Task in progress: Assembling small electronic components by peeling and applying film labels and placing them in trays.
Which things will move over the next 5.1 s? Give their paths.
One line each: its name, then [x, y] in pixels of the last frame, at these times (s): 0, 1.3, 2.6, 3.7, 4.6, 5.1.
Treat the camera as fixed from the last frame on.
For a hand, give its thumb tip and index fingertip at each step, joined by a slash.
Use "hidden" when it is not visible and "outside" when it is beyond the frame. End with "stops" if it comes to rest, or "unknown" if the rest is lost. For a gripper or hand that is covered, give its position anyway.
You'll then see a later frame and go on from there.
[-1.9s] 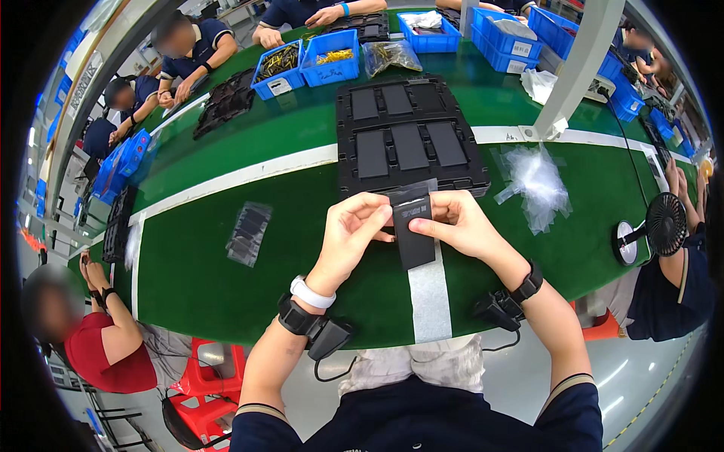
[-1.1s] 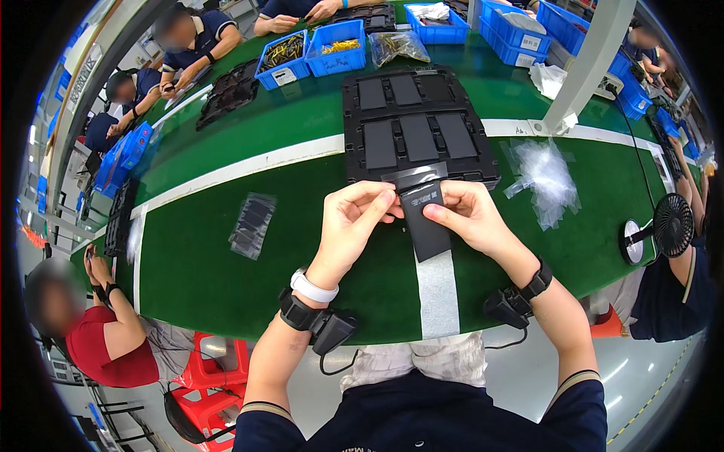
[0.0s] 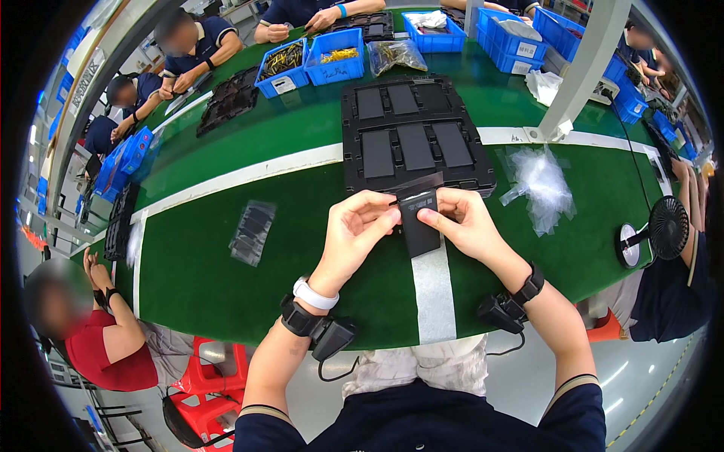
black rectangular battery: [421, 224] [412, 236] [396, 215] [402, 224] [400, 216] [395, 218]
narrow clear film strip: [415, 185] [411, 204] [399, 281] stops
left hand: [393, 211]/[395, 202] [395, 215]/[391, 216] [387, 206]/[387, 201] [403, 226]/[410, 228] [402, 221]/[405, 226] [394, 218]/[391, 228]
right hand: [418, 213]/[416, 212] [411, 228]/[409, 223] [419, 207]/[418, 204] [422, 214]/[411, 176] [422, 201]/[425, 216] [419, 225]/[415, 228]

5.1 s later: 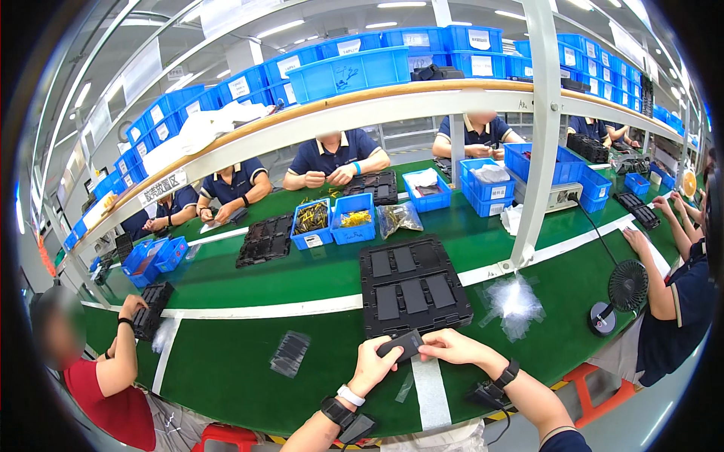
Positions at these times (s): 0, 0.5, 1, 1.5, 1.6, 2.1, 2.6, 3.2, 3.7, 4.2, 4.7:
black rectangular battery: [400, 346] [412, 346] [416, 354] [415, 354] [415, 352] [431, 319] [461, 324] [427, 254] stops
narrow clear film strip: [405, 388] [405, 388] [405, 388] [405, 388] [405, 388] [405, 388] [405, 388] [405, 388] [405, 388] [409, 381] [483, 320]
left hand: [400, 346]/[398, 353] [403, 343]/[411, 341] [407, 348]/[407, 329] [408, 346]/[406, 328] [408, 346]/[405, 329] [392, 333]/[389, 315] [392, 330]/[396, 330] [405, 338]/[408, 340] [403, 337]/[406, 340] [385, 327]/[389, 331] [390, 327]/[394, 331]
right hand: [419, 349]/[416, 353] [420, 343]/[417, 334] [420, 344]/[414, 330] [419, 342]/[419, 329] [419, 342]/[419, 330] [430, 331]/[446, 333] [463, 333]/[469, 305] [424, 277]/[432, 257] [427, 270]/[430, 259] [409, 385]/[421, 376] [489, 322]/[504, 314]

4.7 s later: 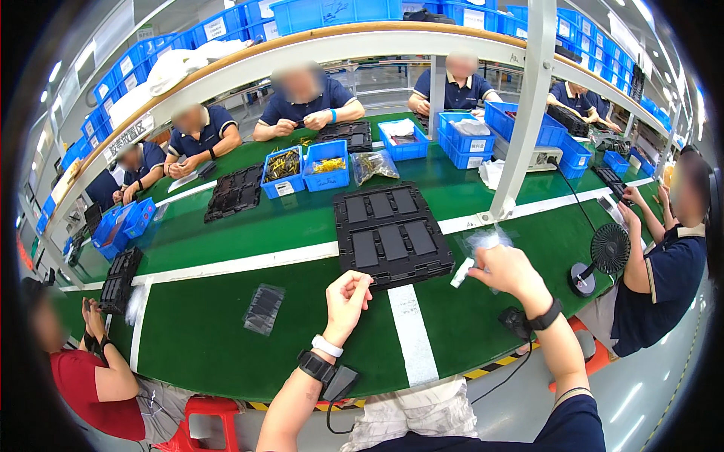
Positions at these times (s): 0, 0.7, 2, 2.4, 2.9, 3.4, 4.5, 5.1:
left hand: [368, 277]/[372, 282] [384, 314]/[385, 312] outside outside outside outside outside/[286, 450] [251, 326]/[240, 304]
right hand: [470, 274]/[485, 267] [506, 429]/[510, 420] [498, 444]/[501, 437] [504, 447]/[507, 441] outside outside [509, 417]/[507, 409] [502, 338]/[493, 328]

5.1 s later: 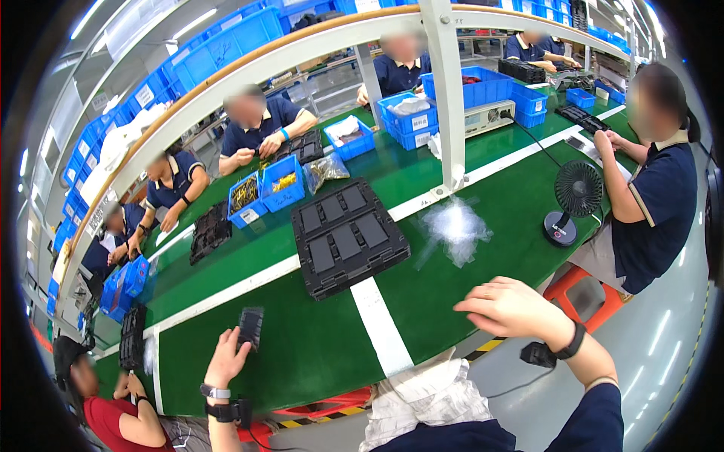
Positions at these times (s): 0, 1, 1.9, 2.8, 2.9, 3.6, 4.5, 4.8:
film sheet with black labels: [250, 327] [267, 292] [340, 282] [341, 280] [340, 280] [337, 277] [374, 329] [375, 327]
clear backing film sheet: hidden hidden hidden hidden hidden [354, 269] [422, 218] [439, 200]
left hand: [247, 347]/[235, 330] [279, 293]/[262, 271] [344, 290]/[337, 268] [341, 287]/[341, 271] [342, 287]/[342, 271] [338, 282]/[336, 263] [377, 333]/[374, 319] [374, 324]/[371, 317]
right hand: [476, 314]/[463, 306] [366, 265]/[360, 262] [369, 264]/[358, 245] [372, 265]/[361, 251] [372, 265]/[362, 251] [368, 275]/[365, 269] [416, 204]/[411, 205] [437, 185]/[434, 188]

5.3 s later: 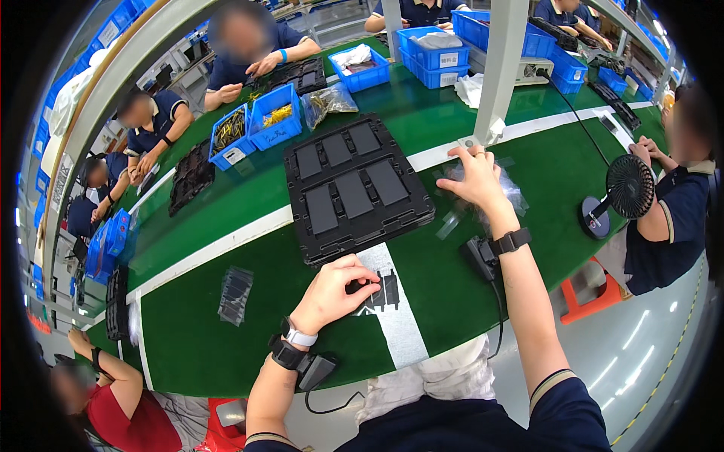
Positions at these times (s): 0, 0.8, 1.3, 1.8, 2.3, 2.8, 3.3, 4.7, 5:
black rectangular battery: [336, 149] [336, 149] [336, 149] [336, 149] [336, 149] [336, 149] [336, 149] [343, 144] [319, 159]
right hand: [445, 179]/[452, 155] [451, 213]/[463, 148] [449, 195]/[464, 142] [454, 188]/[467, 143] [450, 191]/[461, 144] [464, 159]/[467, 157] [464, 156]/[466, 153] [355, 123]/[360, 123] [340, 171]/[339, 159]

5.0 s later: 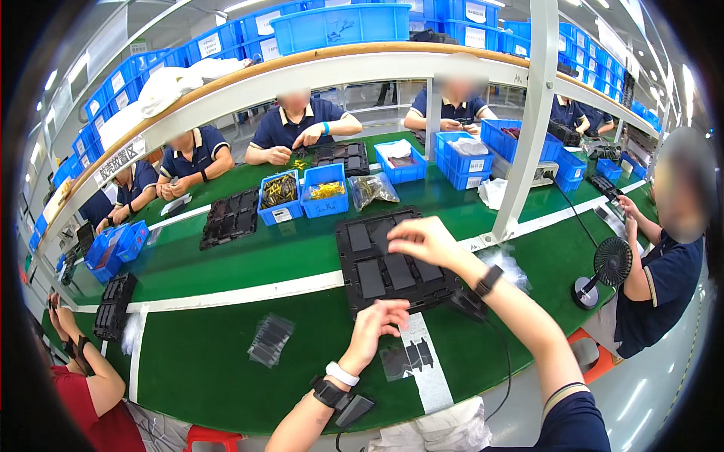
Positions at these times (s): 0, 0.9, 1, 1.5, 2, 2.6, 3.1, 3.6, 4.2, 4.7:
black rectangular battery: [382, 235] [399, 315] [397, 315] [396, 315] [397, 314] [397, 311] [397, 313] [392, 314] [402, 312] [421, 306]
left hand: [381, 301]/[405, 305] [383, 312]/[382, 301] [382, 312]/[380, 303] [379, 311]/[376, 306] [381, 309]/[377, 302] [382, 308]/[380, 300] [380, 306]/[379, 304] [372, 307]/[371, 306] [393, 321]/[400, 316] [405, 325]/[410, 331]
right hand: [392, 248]/[390, 239] [396, 314]/[396, 300] [398, 312]/[396, 301] [395, 311]/[398, 302] [397, 311]/[399, 303] [398, 305]/[399, 298] [396, 305]/[399, 299] [390, 305]/[391, 298] [404, 306]/[397, 290] [434, 304]/[419, 278]

